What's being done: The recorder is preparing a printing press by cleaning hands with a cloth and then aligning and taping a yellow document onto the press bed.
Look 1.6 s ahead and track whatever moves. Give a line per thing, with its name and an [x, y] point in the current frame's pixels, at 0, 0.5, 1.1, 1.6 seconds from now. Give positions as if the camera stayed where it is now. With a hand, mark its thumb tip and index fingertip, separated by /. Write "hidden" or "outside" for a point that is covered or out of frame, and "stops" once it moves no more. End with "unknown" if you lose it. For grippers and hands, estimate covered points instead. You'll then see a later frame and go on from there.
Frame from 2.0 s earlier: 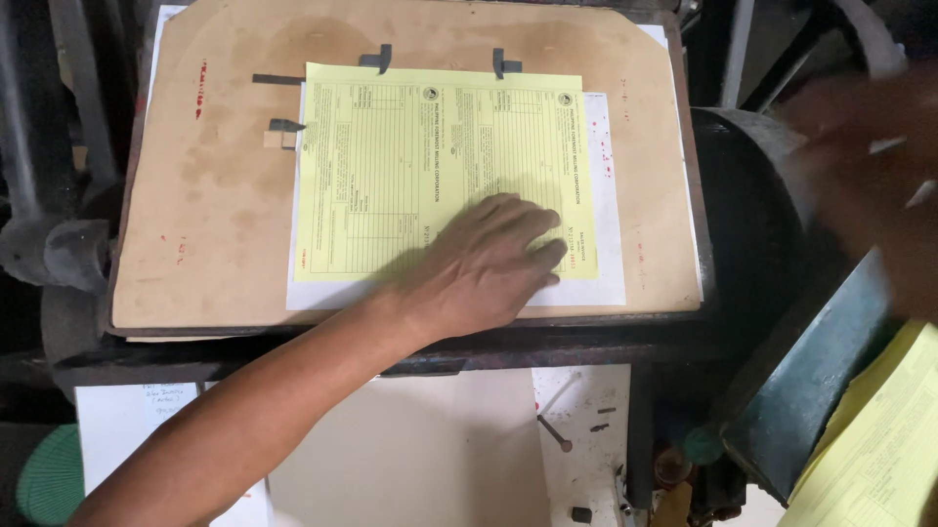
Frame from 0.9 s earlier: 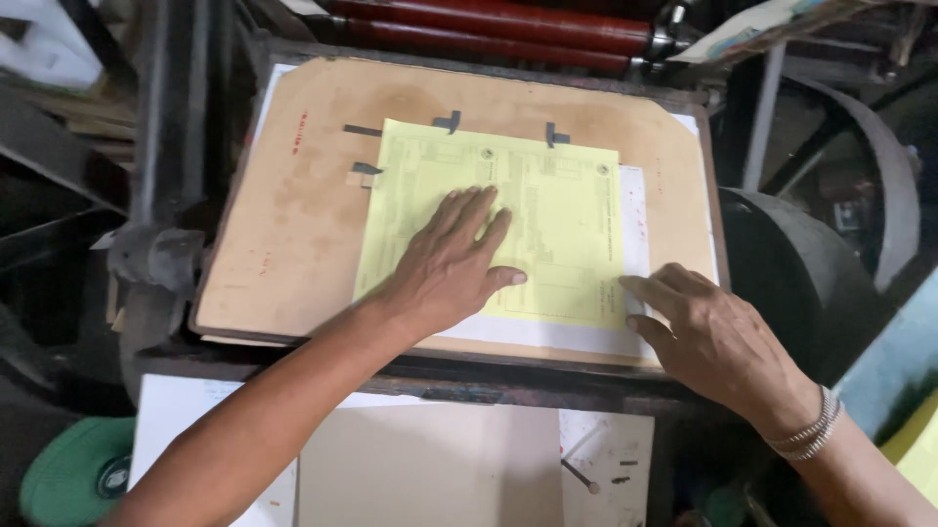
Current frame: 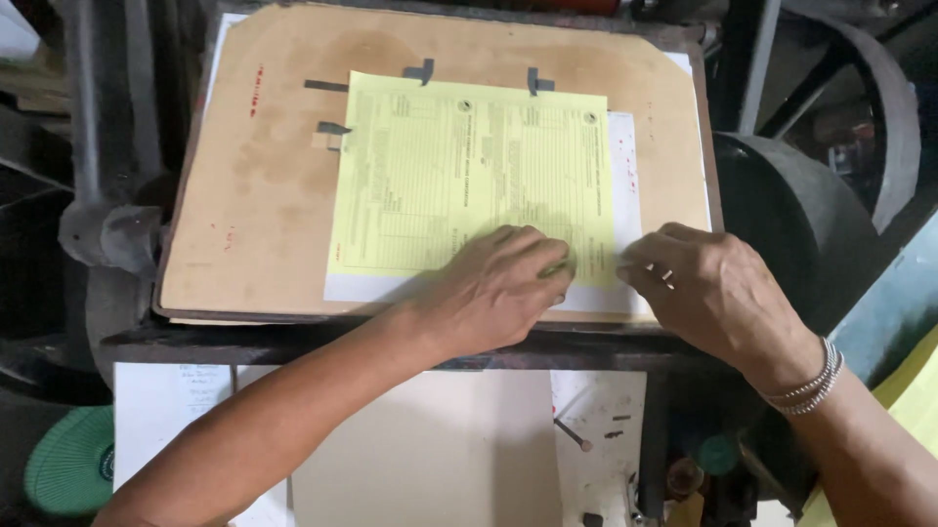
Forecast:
left hand: [550, 290]/[564, 273] [555, 311]/[550, 274] [565, 325]/[559, 283] [568, 324]/[559, 288]
right hand: [632, 268]/[633, 262] [598, 244]/[623, 247] [601, 253]/[625, 238] [607, 256]/[619, 229]

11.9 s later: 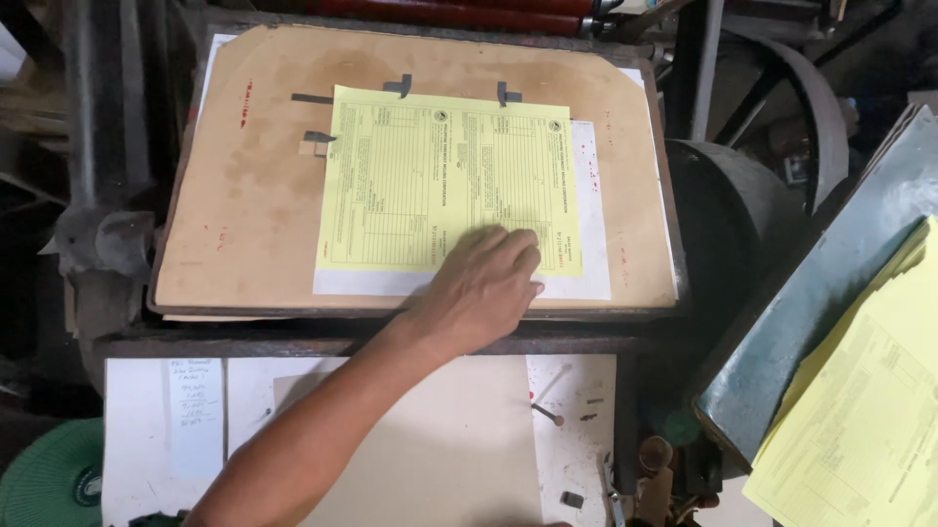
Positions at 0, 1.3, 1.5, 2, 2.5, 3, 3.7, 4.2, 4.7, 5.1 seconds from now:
yellow printed form: [450, 180] [362, 189] stops
hinged metal frisket frame with strings and paper strips: [652, 18] [402, 159] [376, 174] [319, 222] [317, 239] [316, 250] [359, 222] [357, 210] [351, 211] [345, 213]
left hand: [530, 282]/[528, 259] [515, 381]/[526, 343] [477, 419]/[498, 388] [460, 239]/[446, 252] [455, 254]/[447, 267] [452, 262]/[450, 277] [511, 190]/[497, 195] [500, 177]/[489, 183] [502, 234]/[500, 240] [488, 226]/[485, 238]

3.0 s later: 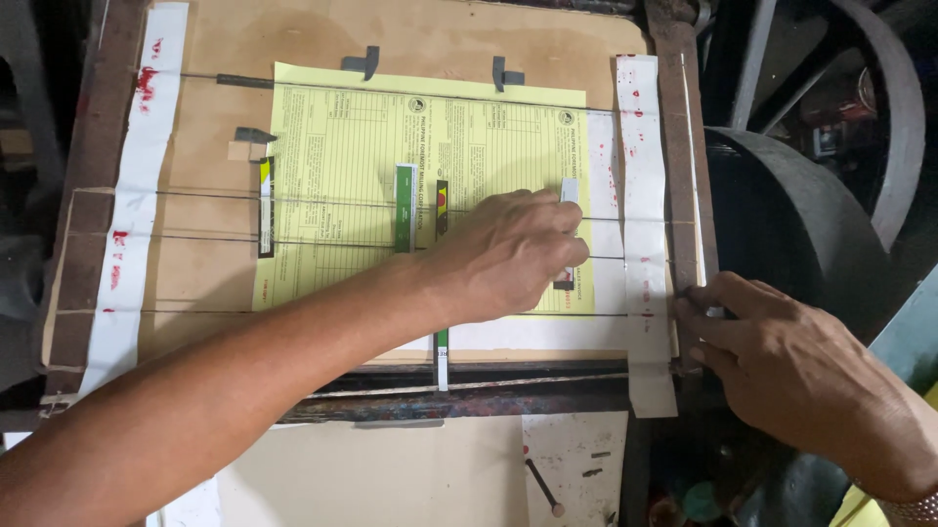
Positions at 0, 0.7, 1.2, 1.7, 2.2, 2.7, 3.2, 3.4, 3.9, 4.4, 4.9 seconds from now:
hinged metal frisket frame with strings and paper strips: [385, 198] [443, 176] [444, 163] [439, 164] [432, 165] [426, 165] [415, 171] [415, 173] [405, 175] [395, 170] [385, 171]
left hand: [548, 248]/[542, 266] [631, 171]/[609, 174] [618, 151]/[600, 155] [610, 224]/[605, 230] [591, 209]/[583, 222] [594, 213]/[583, 220] [598, 234]/[593, 219] [586, 241]/[574, 219] [587, 249]/[573, 222] [576, 241]/[569, 233] [566, 235]/[556, 232]
right hand: [699, 353]/[691, 322] [709, 325]/[716, 317] [708, 310]/[716, 303] [706, 300]/[717, 299] [696, 297]/[710, 293] [689, 290]/[706, 294] [689, 290]/[704, 292] [690, 292]/[703, 290] [689, 301]/[700, 295] [689, 296]/[701, 293] [684, 291]/[689, 284]

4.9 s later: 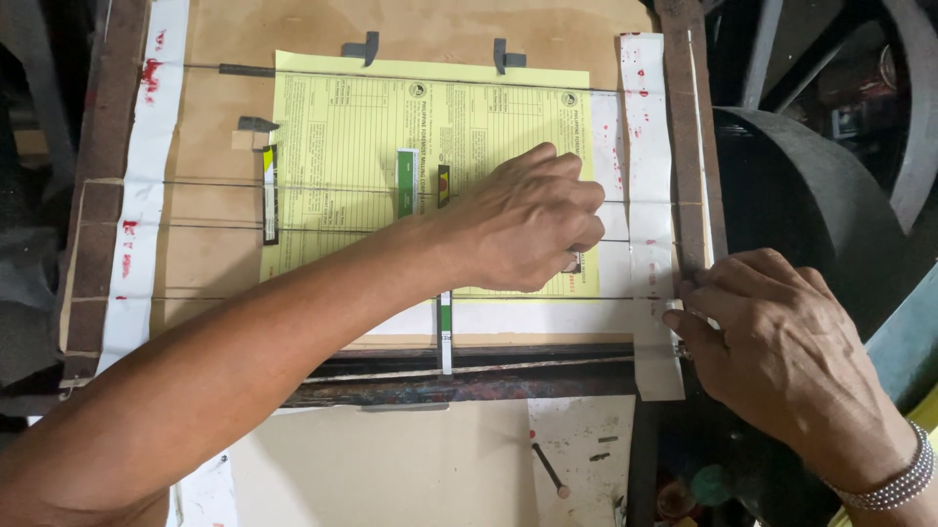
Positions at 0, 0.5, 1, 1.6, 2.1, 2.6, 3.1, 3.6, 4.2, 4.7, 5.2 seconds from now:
yellow printed form: [431, 173] [431, 173] [431, 173] [431, 173] [431, 173] [431, 173] [431, 173] [431, 173] [431, 173] [431, 173] [537, 179]
hinged metal frisket frame with strings and paper strips: [394, 183] [389, 192] [385, 195] [388, 196] [381, 189] [379, 185] [393, 185] [397, 192] [406, 198] hidden hidden
left hand: [567, 257]/[558, 254] [545, 244]/[541, 263] [561, 216]/[572, 228] [524, 183]/[539, 204] [535, 209]/[514, 223] [552, 247]/[531, 222] [551, 256]/[533, 224] [559, 273]/[545, 234] [561, 270]/[572, 219] outside/[516, 484] [454, 334]/[421, 214]
right hand: [685, 322]/[691, 315] [667, 324]/[678, 314] [670, 326]/[682, 322] [660, 324]/[673, 320] [666, 316]/[675, 311] [665, 316]/[679, 310] [684, 324]/[695, 320] [697, 337]/[701, 331] [689, 339]/[698, 333] unknown

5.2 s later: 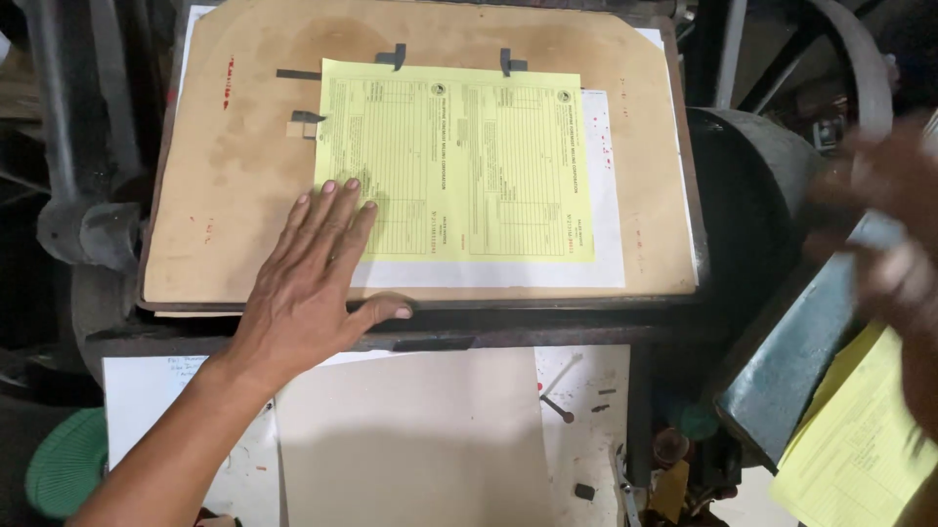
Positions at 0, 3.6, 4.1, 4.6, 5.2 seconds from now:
yellow printed form: [451, 161] [394, 445] stops
left hand: [411, 311]/[369, 209] [554, 244]/[561, 249] [569, 237]/[567, 245] [407, 332]/[409, 298] outside

